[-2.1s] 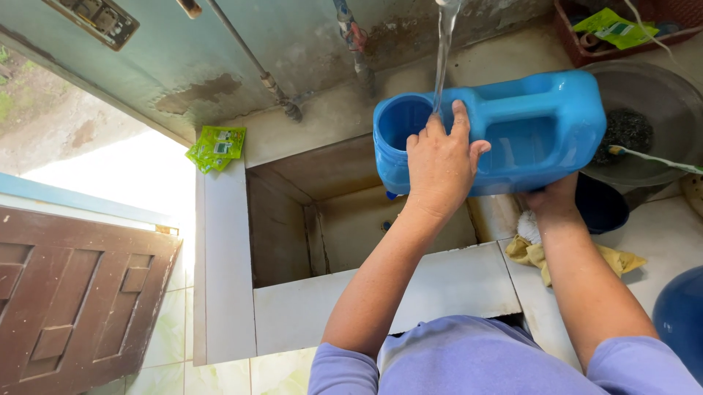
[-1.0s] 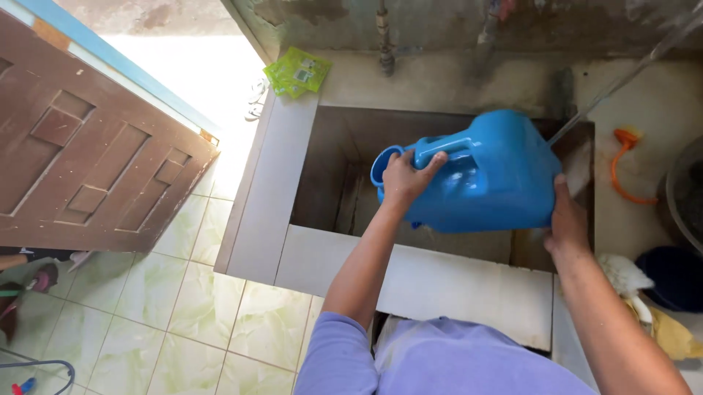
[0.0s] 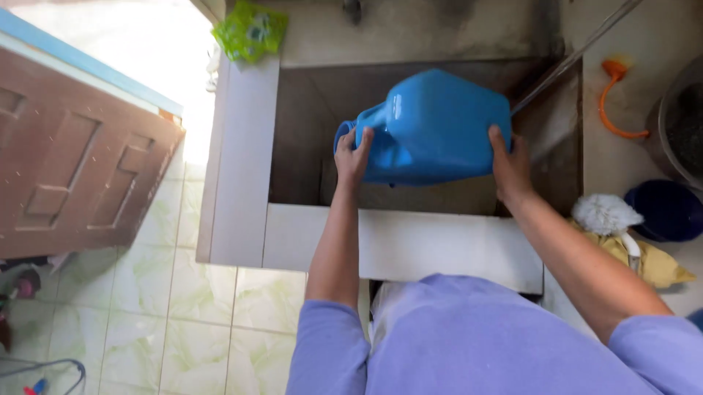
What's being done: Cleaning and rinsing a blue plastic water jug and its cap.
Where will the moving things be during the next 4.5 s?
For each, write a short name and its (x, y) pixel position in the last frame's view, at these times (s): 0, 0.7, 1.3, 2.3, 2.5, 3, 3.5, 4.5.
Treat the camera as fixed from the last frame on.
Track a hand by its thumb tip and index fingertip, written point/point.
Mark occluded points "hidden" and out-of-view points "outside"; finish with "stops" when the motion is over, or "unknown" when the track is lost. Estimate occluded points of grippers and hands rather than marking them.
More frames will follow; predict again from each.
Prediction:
light blue plastic water jug: (431, 129) (385, 106) (421, 94) (597, 211) outside outside outside outside
dark blue jug cap: (663, 211) (663, 211) (663, 211) (663, 211) (663, 211) (663, 211) (663, 211) (670, 185)
left hand: (370, 132)/(359, 126) (345, 140)/(377, 127) (367, 132)/(402, 106) (632, 317)/(653, 214) outside outside outside (560, 144)/(565, 135)
right hand: (498, 132)/(501, 132) (378, 126)/(406, 59) (398, 157)/(426, 88) (564, 246)/(538, 225) (573, 265)/(558, 239) (588, 265)/(555, 238) (617, 236)/(586, 215) (678, 198)/(669, 189)

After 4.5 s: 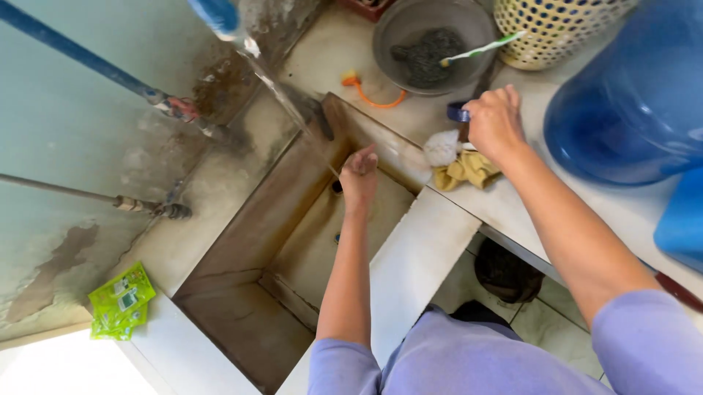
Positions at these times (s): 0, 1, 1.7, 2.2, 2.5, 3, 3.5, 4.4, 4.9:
dark blue jug cap: (460, 112) (347, 203) (364, 194) (333, 215) (332, 213) (336, 212) (329, 210) (326, 203) (348, 166)
orange scrub brush: (370, 95) (431, 26) (358, 188) (329, 204) (327, 202) (339, 199) (334, 209) (342, 184) (365, 178)
left hand: (375, 156)/(373, 147) (327, 200)/(334, 211) (335, 199)/(357, 186) (307, 216)/(330, 201) (307, 214)/(330, 199) (313, 209)/(335, 196) (346, 210)/(346, 202) (325, 196)/(328, 190) (333, 171)/(346, 159)
right hand: (468, 119)/(459, 119) (436, 45)/(431, 28) (373, 191)/(370, 185) (340, 216)/(335, 212) (339, 216)/(335, 210) (348, 213)/(342, 208) (343, 206)/(339, 199) (352, 188)/(349, 179) (375, 180)/(372, 172)

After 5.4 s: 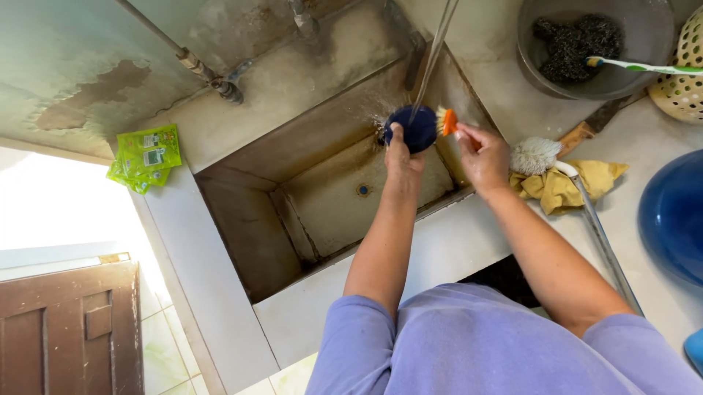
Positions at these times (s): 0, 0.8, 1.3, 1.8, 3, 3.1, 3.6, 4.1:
dark blue jug cap: (411, 128) (400, 130) (419, 144) (410, 154) (404, 160) (401, 153) (410, 155) (410, 149)
orange scrub brush: (448, 123) (420, 151) (415, 145) (427, 129) (397, 149) (396, 165) (419, 140) (420, 157)
left hand: (389, 124)/(397, 123) (364, 129)/(404, 123) (411, 151)/(413, 148) (398, 161)/(400, 159) (370, 146)/(403, 139) (370, 143)/(402, 136) (381, 139)/(411, 131) (381, 137)/(413, 130)
right hand: (453, 141)/(452, 130) (433, 162)/(429, 148) (429, 146)/(427, 138) (433, 138)/(433, 131) (413, 157)/(406, 152) (413, 163)/(405, 159) (427, 153)/(422, 153) (434, 160)/(426, 156)

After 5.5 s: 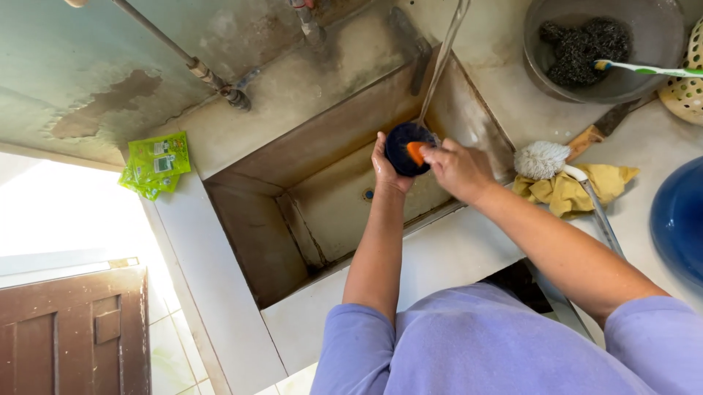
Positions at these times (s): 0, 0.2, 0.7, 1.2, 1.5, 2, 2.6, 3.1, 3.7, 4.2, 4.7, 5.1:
dark blue jug cap: (409, 149) (413, 152) (407, 146) (416, 157) (409, 150) (373, 167) (375, 174) (386, 176) (386, 174) (375, 169) (364, 169) (371, 168)
orange scrub brush: (416, 153) (408, 143) (394, 155) (426, 150) (556, 32) (557, 33) (387, 182) (379, 162) (374, 187) (383, 188) (387, 185) (378, 176)
left hand: (382, 132)/(411, 129) (388, 133)/(414, 130) (380, 130)/(408, 126) (409, 127)/(418, 131) (418, 132)/(406, 127) (334, 162)/(361, 140) (343, 164)/(369, 146) (356, 160)/(381, 148) (360, 155)/(364, 151) (352, 152)/(358, 150) (336, 155)/(353, 152) (341, 154)/(366, 146)
right hand: (432, 160)/(422, 152) (424, 157)/(415, 147) (416, 161)/(404, 151) (445, 150)/(435, 148) (563, 44)/(557, 35) (568, 54)/(567, 49) (397, 190)/(389, 186) (399, 172)/(391, 162) (393, 194)/(385, 182) (403, 198)/(388, 186) (406, 197)/(391, 185) (400, 188)/(384, 175)

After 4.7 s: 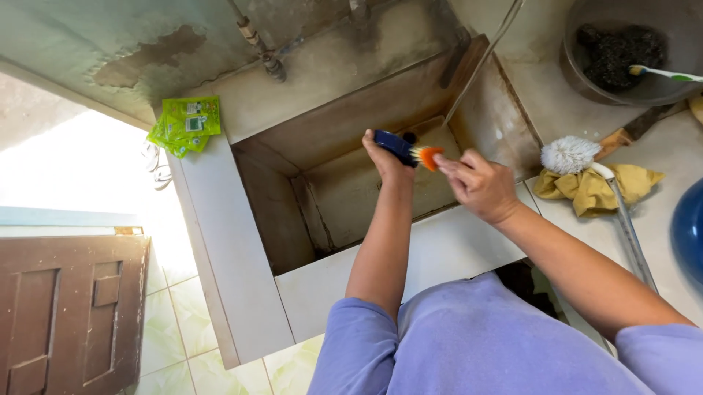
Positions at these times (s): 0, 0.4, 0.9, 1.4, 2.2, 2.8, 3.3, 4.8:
dark blue jug cap: (395, 148) (403, 147) (411, 146) (416, 154) (412, 143) (416, 143) (417, 149) (406, 153)
orange scrub brush: (428, 158) (421, 147) (427, 149) (435, 137) (431, 144) (432, 137) (427, 132) (426, 145)
left hand: (370, 130)/(386, 130) (375, 130)/(400, 125) (389, 121)/(405, 127) (406, 121)/(419, 133) (383, 124)/(415, 126) (385, 127)/(419, 119) (381, 133)/(413, 129) (377, 131)/(389, 137)
right hand: (445, 172)/(433, 157) (441, 162)/(428, 146) (450, 154)/(436, 146) (453, 147)/(443, 137) (450, 159)/(443, 146) (452, 147)/(446, 135) (419, 163)/(435, 149) (434, 153)/(440, 144)

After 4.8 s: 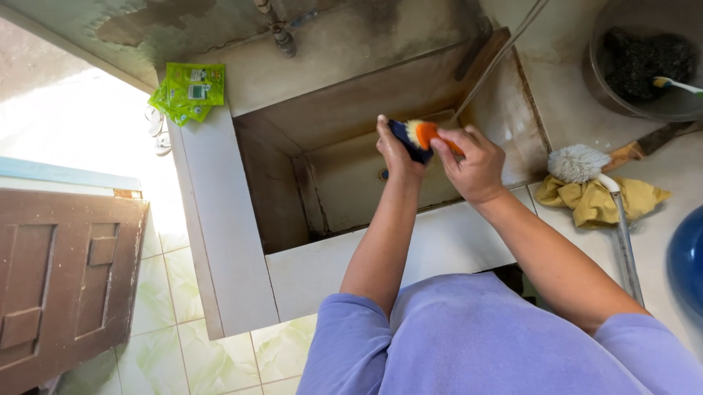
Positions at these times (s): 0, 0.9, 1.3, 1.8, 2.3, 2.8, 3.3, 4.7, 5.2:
dark blue jug cap: (408, 142) (413, 128) (413, 131) (435, 123) (412, 137) (422, 141) (466, 110) (411, 112) (424, 111)
orange scrub brush: (427, 135) (462, 139) (458, 134) (436, 122) (411, 108) (415, 116) (639, 74) (631, 85) (631, 85)
left hand: (380, 117)/(392, 125) (378, 108)/(420, 114) (381, 115)/(421, 118) (401, 101)/(412, 108) (382, 110)/(388, 117) (392, 118)/(419, 117) (454, 67)/(441, 87) (416, 142)/(407, 118) (428, 140)/(421, 117)
right hand: (435, 143)/(442, 135) (462, 150)/(468, 141) (463, 143)/(469, 135) (432, 146)/(453, 142) (430, 124)/(428, 108) (435, 138)/(428, 121) (627, 56)/(639, 43) (444, 78)/(413, 82) (459, 77)/(428, 82)

